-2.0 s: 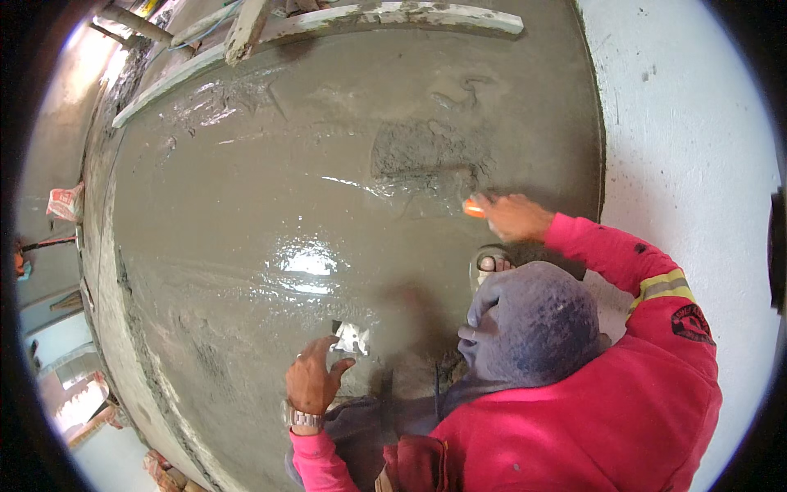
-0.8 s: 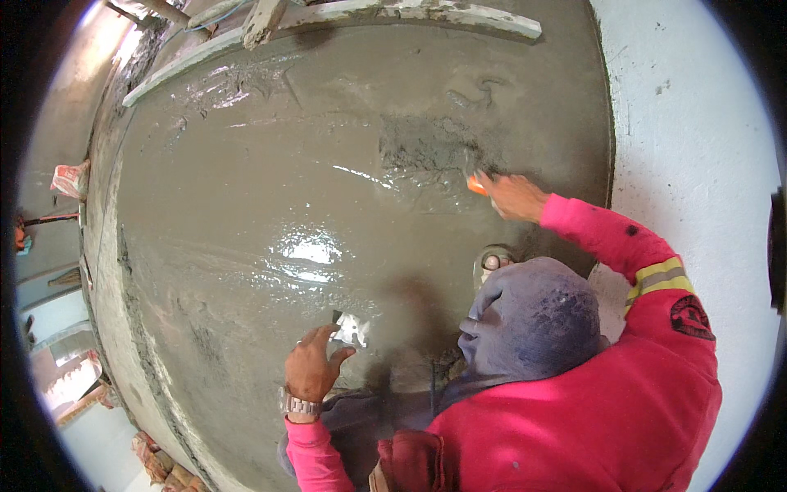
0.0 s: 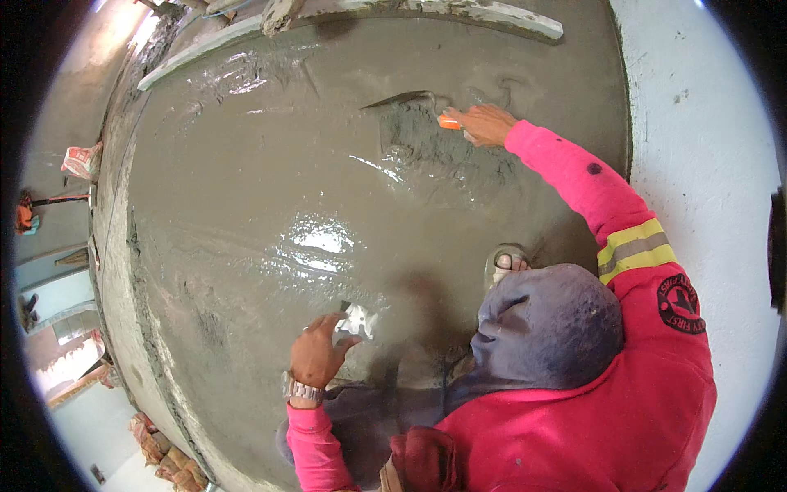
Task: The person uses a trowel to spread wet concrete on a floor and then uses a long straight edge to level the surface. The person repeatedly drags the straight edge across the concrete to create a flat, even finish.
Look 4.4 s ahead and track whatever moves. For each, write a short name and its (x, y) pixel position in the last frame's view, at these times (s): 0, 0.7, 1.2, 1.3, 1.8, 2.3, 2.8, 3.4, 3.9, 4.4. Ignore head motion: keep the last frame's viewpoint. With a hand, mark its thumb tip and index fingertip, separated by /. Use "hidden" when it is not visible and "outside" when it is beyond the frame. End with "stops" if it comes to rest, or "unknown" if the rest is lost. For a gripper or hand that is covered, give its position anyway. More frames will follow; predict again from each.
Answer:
orange-handled trowel: (430, 108) (499, 162) (500, 161) (497, 185) (480, 173) (525, 200) (487, 237) (424, 257) (469, 219) (476, 280)
right hand: (469, 130)/(447, 108) (533, 189)/(518, 165) (527, 200)/(517, 173) (530, 218)/(518, 193) (514, 214)/(498, 183) (535, 241)/(538, 213) (512, 280)/(505, 255) (468, 254)/(442, 250) (510, 243)/(488, 223) (528, 296)/(499, 284)

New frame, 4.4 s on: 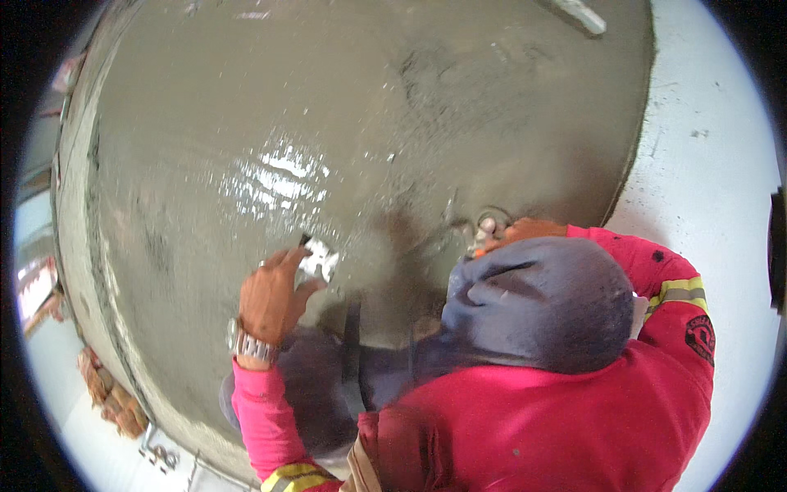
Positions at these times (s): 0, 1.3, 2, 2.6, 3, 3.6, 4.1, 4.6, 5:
orange-handled trowel: (457, 236) (500, 66) (492, 89) (554, 122) (519, 76) (442, 8) (553, 45) (588, 81) (572, 66)
left hand: (315, 284)/(302, 255) (318, 285)/(305, 257) (317, 284)/(304, 257) (316, 278)/(306, 250) (320, 281)/(303, 270) (320, 278)/(308, 256) (320, 272)/(308, 248) stops
right hand: (509, 266)/(481, 246) (526, 103)/(517, 77) (532, 114)/(512, 89) (562, 166)/(563, 135) (540, 118)/(534, 96) (432, 15)/(438, 24) (552, 46)/(551, 53) (585, 83)/(582, 86) (576, 66)/(569, 70)

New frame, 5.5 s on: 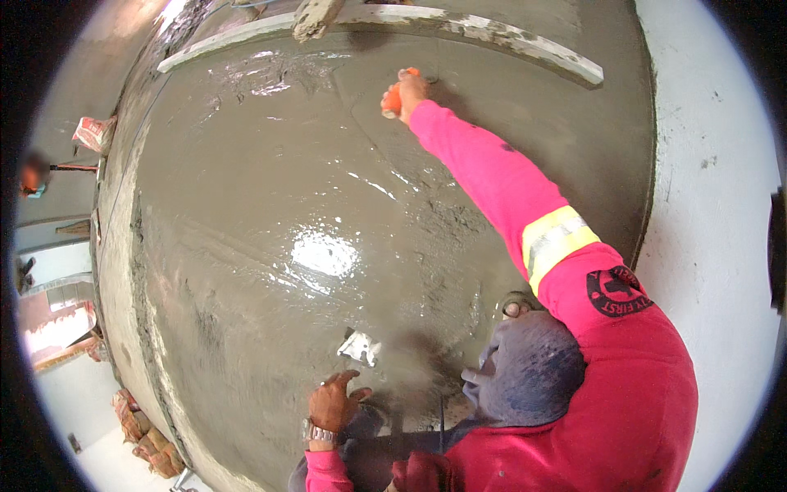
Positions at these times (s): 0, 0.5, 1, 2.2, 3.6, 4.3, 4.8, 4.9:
orange-handled trowel: (398, 86) (318, 102) (400, 61) (550, 126) (530, 225) (411, 144) (474, 189) (477, 248)
left hand: (367, 392)/(354, 374) (371, 407)/(357, 391) (369, 400)/(355, 384) (365, 398)/(352, 381) (365, 392)/(355, 375) (374, 409)/(351, 395) (308, 479)/(294, 460) outside/(292, 486)
right hand: (399, 71)/(397, 78) (313, 107)/(317, 111) (390, 60)/(397, 66) (552, 132)/(550, 134) (538, 249)/(529, 244) (437, 173)/(415, 138) (545, 239)/(540, 217) (521, 291)/(523, 265)

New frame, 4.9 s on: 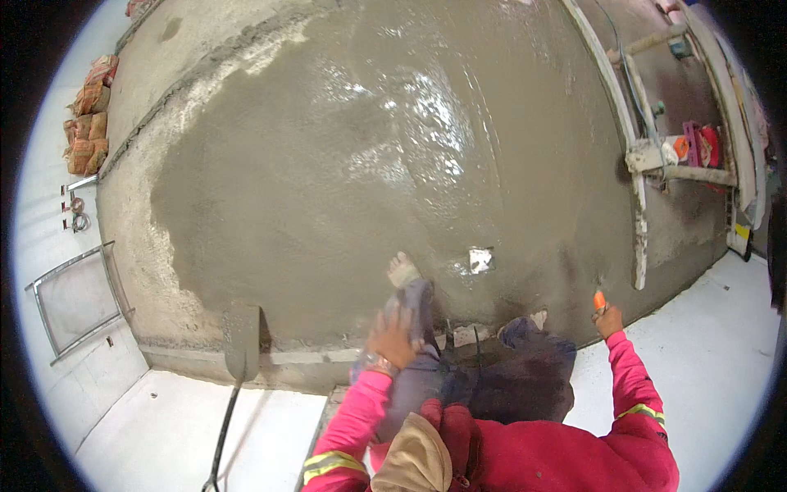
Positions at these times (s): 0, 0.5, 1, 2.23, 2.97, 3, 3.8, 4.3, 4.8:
orange-handled trowel: (599, 293) (536, 315) (468, 167) outside outside outside (563, 58) (572, 70) (582, 82)
long metal straight edge: (622, 111) (622, 111) (622, 111) (622, 111) (622, 111) (622, 111) (622, 111) (600, 72) (594, 71)
left hand: (423, 341)/(409, 314) (363, 351)/(358, 336) (259, 192)/(255, 179) outside outside outside outside outside outside
right hand: (598, 312)/(602, 308) (529, 338)/(539, 337) (451, 177)/(480, 188) outside outside outside (554, 49)/(554, 59) (565, 63)/(564, 70) (575, 75)/(576, 85)

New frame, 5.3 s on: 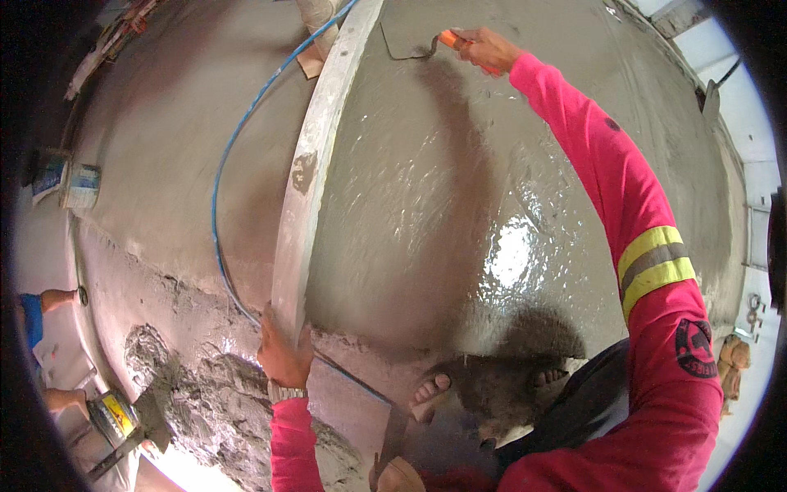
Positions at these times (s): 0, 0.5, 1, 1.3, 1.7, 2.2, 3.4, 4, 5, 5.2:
orange-handled trowel: (430, 44) (428, 119) (422, 200) (427, 281) (508, 150) (514, 74) (563, 233) (547, 246) (558, 282) (578, 279)
long metal straight edge: (320, 117) (319, 120) (316, 127) (318, 123) (319, 111) (335, 89) (315, 89) (307, 113) (309, 110) (302, 82)
left hand: (305, 326)/(265, 303) (304, 323)/(265, 298) (305, 318)/(265, 294) (305, 315)/(264, 292) (304, 313)/(262, 291) (306, 309)/(266, 286) (297, 312)/(255, 292) (299, 310)/(255, 292) (295, 308)/(251, 288) (292, 306)/(249, 285)
right hand: (459, 54)/(450, 34) (472, 141)/(456, 105) (472, 230)/(453, 182) (481, 302)/(452, 263) (541, 189)/(536, 144) (529, 96)/(516, 73) (594, 266)/(592, 228) (571, 290)/(575, 249) (585, 325)/(588, 288) (590, 311)/(597, 284)

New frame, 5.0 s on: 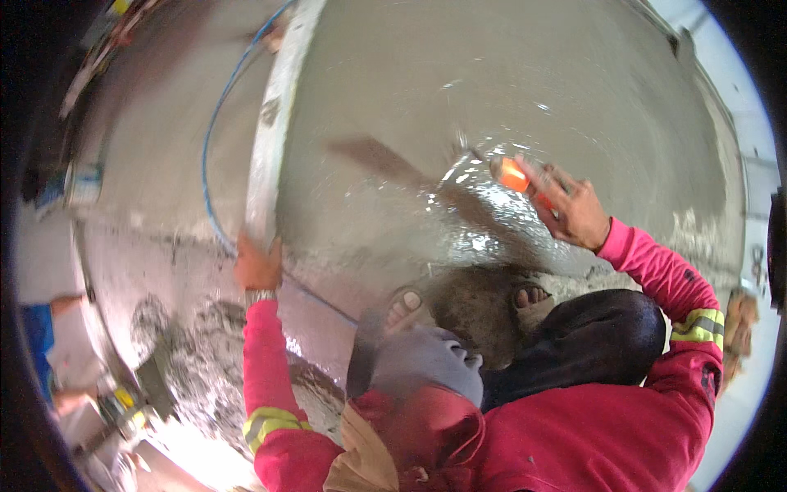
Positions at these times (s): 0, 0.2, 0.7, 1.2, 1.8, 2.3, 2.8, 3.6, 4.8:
orange-handled trowel: (489, 162) (517, 166) (664, 223) (657, 241) (661, 247) stops
long metal straight edge: (280, 86) (271, 66) (253, 67) outside (272, 77) (272, 77) (272, 77) (285, 79) (311, 77)
left hand: (274, 241)/(236, 228) (272, 242)/(235, 228) (261, 238)/(223, 232) (441, 226)/(420, 196) (468, 235)/(452, 209) (422, 371)/(399, 366) (272, 294)/(231, 284) (276, 259)/(247, 251) (302, 272)/(273, 265)
right hand: (537, 210)/(518, 160) (544, 202)/(543, 172) (648, 249)/(655, 247) (654, 260)/(662, 257) (578, 333)/(565, 320) (584, 311)/(565, 315) (521, 237)/(506, 226) (271, 116)/(265, 112) (295, 120)/(291, 115)

